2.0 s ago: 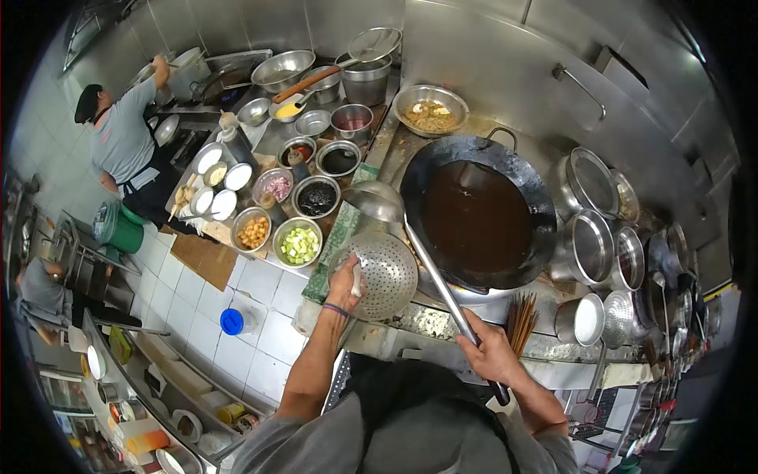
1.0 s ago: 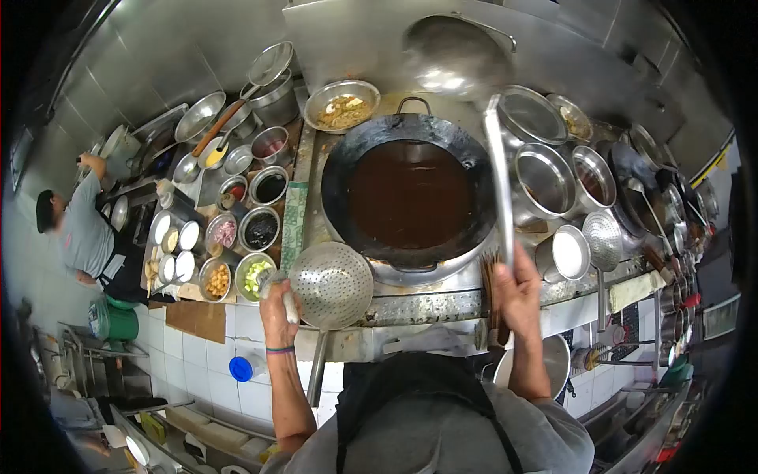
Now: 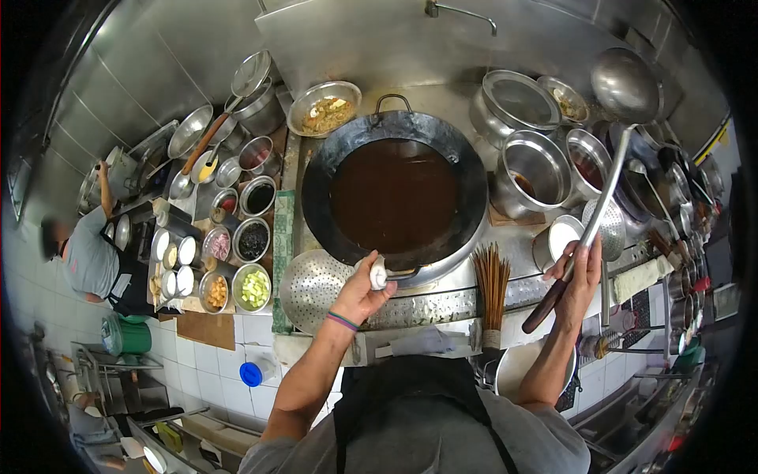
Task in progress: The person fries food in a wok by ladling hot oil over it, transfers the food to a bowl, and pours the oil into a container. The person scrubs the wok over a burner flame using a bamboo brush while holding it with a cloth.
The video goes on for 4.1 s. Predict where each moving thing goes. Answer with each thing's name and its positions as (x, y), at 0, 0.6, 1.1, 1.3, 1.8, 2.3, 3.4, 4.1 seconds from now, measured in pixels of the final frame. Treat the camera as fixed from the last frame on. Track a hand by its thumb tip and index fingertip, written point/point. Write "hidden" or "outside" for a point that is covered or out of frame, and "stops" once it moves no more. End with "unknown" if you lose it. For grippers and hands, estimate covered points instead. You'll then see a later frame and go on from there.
large black wok: (394, 190) (394, 191) (389, 193) (389, 190) (392, 175) (420, 135) (448, 109) (451, 102)
long steel ladle: (612, 178) (500, 139) (431, 125) (430, 120) (445, 98) (480, 61) (514, 50) (525, 48)
white cloth: (378, 274) (380, 279) (392, 279) (393, 279) (403, 263) (440, 211) (487, 182) (500, 185)
left hand: (373, 251)/(384, 257) (387, 262)/(387, 266) (393, 266)/(397, 271) (395, 267)/(398, 271) (406, 252)/(409, 258) (441, 201)/(445, 205) (489, 171)/(489, 176) (502, 173)/(500, 176)
right hand: (580, 246)/(585, 226) (506, 182)/(501, 179) (442, 155)/(448, 156) (442, 149)/(444, 150) (447, 125)/(452, 122) (476, 85)/(481, 84) (509, 73)/(514, 75) (521, 71)/(524, 74)

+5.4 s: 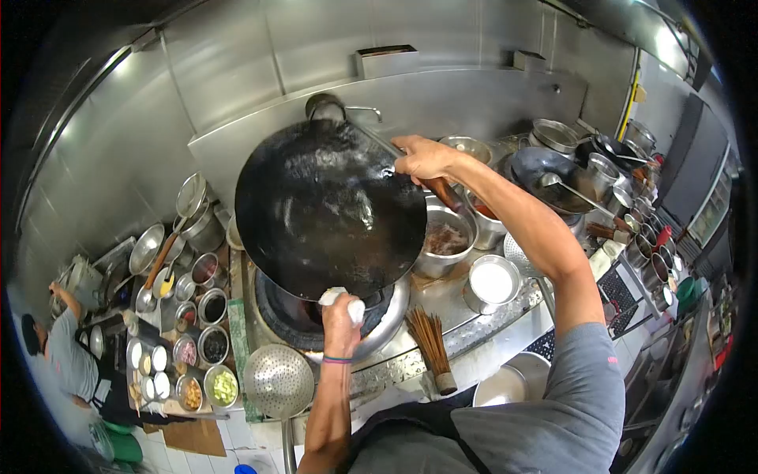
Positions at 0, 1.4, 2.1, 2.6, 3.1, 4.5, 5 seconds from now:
large black wok: (330, 210) (311, 293) (327, 300) (307, 306) (310, 304) (346, 303) (348, 306)
long steel ladle: (379, 141) (458, 360) (463, 349) stops
white cloth: (348, 305) (310, 348) (313, 374) (289, 397) (290, 391) hidden hidden
left hand: (352, 296)/(347, 300) (307, 334)/(314, 340) (315, 362)/(318, 367) (289, 383)/(313, 383) (288, 378)/(312, 377) (302, 364)/(305, 367) (301, 348)/(306, 352)
right hand: (400, 169)/(389, 154) (471, 402)/(477, 389) (446, 374)/(440, 376) (441, 375)/(436, 379) (437, 381)/(437, 385) (441, 417)/(441, 411) (481, 419)/(482, 410)

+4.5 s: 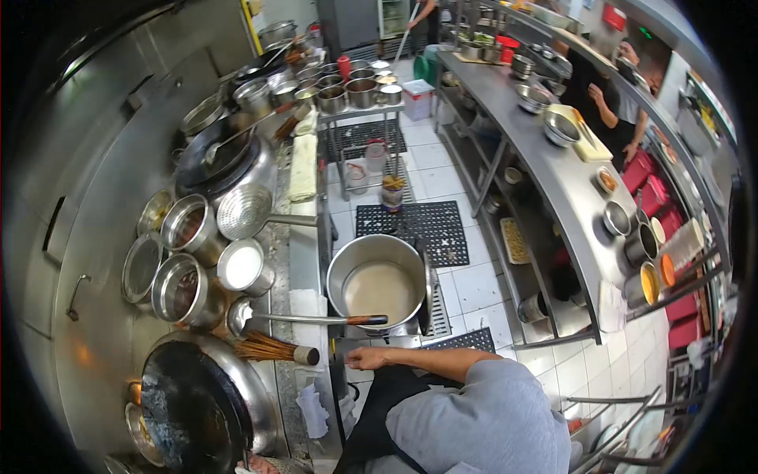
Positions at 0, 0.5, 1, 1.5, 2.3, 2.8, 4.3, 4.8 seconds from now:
large black wok: (192, 409) (195, 406) (189, 441) (175, 441) (162, 445) (182, 439) (181, 431) (186, 435)
long steel ladle: (296, 319) (296, 319) (292, 314) (302, 317) (307, 301) (244, 266) (149, 296) (212, 340)
white cloth: hidden hidden outside outside outside (259, 470) (238, 437) outside
left hand: (239, 467)/(243, 466) (228, 460)/(232, 458) outside outside/(242, 469) outside/(224, 465) (250, 464)/(253, 459) (226, 436)/(232, 435) outside/(266, 473)
right hand: (350, 366)/(347, 363) (340, 346)/(333, 340) (335, 317)/(329, 311) (342, 326)/(335, 309) (353, 326)/(362, 320) (298, 329)/(308, 325) (131, 295)/(136, 322) (226, 363)/(224, 359)

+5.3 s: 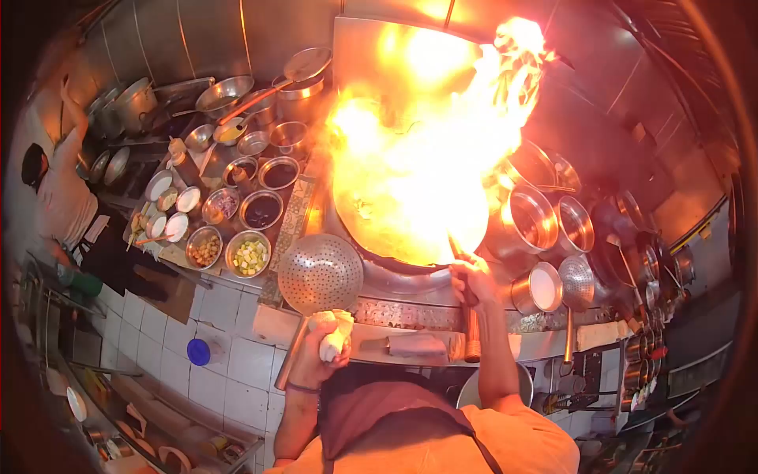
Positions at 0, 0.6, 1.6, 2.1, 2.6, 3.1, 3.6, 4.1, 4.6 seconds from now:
large black wok: (410, 201) (410, 201) (410, 206) (410, 210) (411, 203) (421, 191) (437, 195) (399, 212) (418, 198)
long steel ladle: (455, 246) (489, 193) (478, 265) (483, 262) (498, 263) (489, 265) (490, 273) (529, 254) (557, 183)
white cloth: (334, 334) (361, 309) (402, 263) (385, 272) (373, 275) (374, 279) (370, 278) (363, 285) (393, 262)
left hand: (330, 323)/(347, 331) (370, 294)/(371, 291) (405, 246)/(408, 253) (386, 254)/(389, 264) (380, 268)/(377, 273) (378, 276)/(378, 275) (375, 275)/(370, 252) (374, 278)/(369, 281) (398, 253)/(397, 259)
right hand: (458, 269)/(451, 255) (471, 308)/(477, 288) (457, 350)/(464, 336) (466, 352)/(474, 335) (486, 345)/(490, 331) (484, 344)/(493, 329) (479, 355)/(491, 340) (504, 328)/(506, 319) (555, 212)/(554, 215)

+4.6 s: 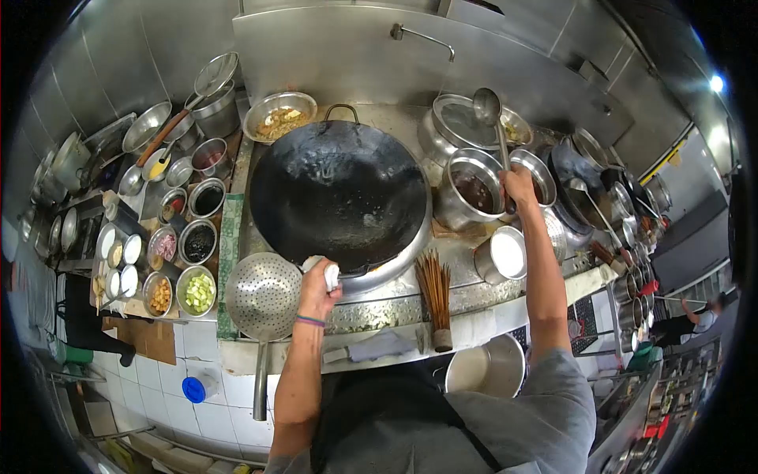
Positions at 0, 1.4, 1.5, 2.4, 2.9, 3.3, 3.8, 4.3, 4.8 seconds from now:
long steel ladle: (500, 142) (357, 252) (363, 236) (490, 131) (475, 171) (426, 267) (445, 318) (450, 312) (450, 312)
bamboo wok brush: (435, 299) (435, 299) (435, 299) (435, 299) (435, 299) (435, 299) (435, 299) (434, 296) (399, 208)
right hand: (503, 174)/(502, 178) (470, 280)/(460, 280) (473, 286)/(467, 275) (506, 134)/(510, 139) (528, 178)/(502, 181) (464, 332)/(473, 310) (464, 372)/(471, 360) (430, 329)/(447, 314) (427, 262)/(424, 237)

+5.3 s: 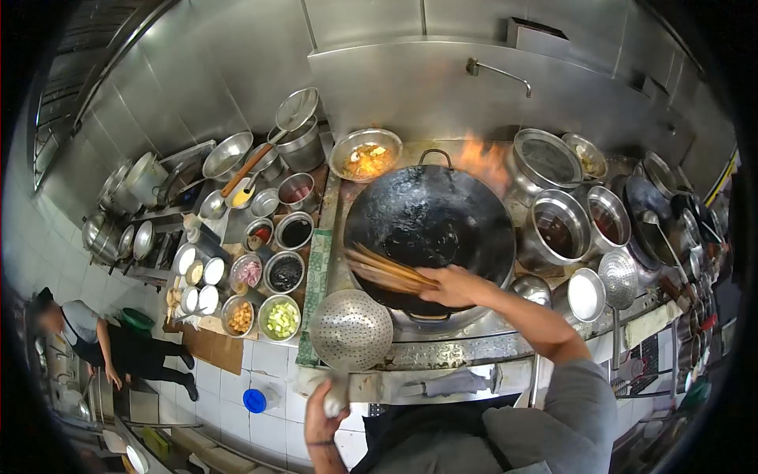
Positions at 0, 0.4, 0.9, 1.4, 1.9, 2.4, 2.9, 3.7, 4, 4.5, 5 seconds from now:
white cloth: (334, 396) (311, 406) (292, 412) (285, 413) (298, 399) (302, 401) (311, 401) (312, 410) (311, 415) (307, 407) (309, 408)
bamboo wok brush: (394, 273) (396, 277) (427, 291) (445, 265) (433, 223) (402, 252) (396, 234) (462, 267) (436, 267) (409, 234) (413, 213)
left hand: (324, 378)/(337, 383) (302, 396)/(311, 395) (280, 403)/(293, 401) (275, 403)/(288, 401) (289, 393)/(298, 391) (301, 400)/(302, 388) (311, 401)/(314, 390) (311, 408)/(314, 396) (309, 409)/(312, 399) (300, 402)/(308, 397) (304, 400)/(312, 395)
right hand: (427, 287)/(423, 266) (431, 295)/(426, 270) (457, 304)/(456, 288) (462, 272)/(463, 261) (448, 248)/(449, 237) (430, 274)/(429, 251) (417, 259)/(424, 237) (480, 280)/(482, 269) (464, 288)/(464, 270) (434, 259)/(437, 233) (421, 247)/(427, 222)

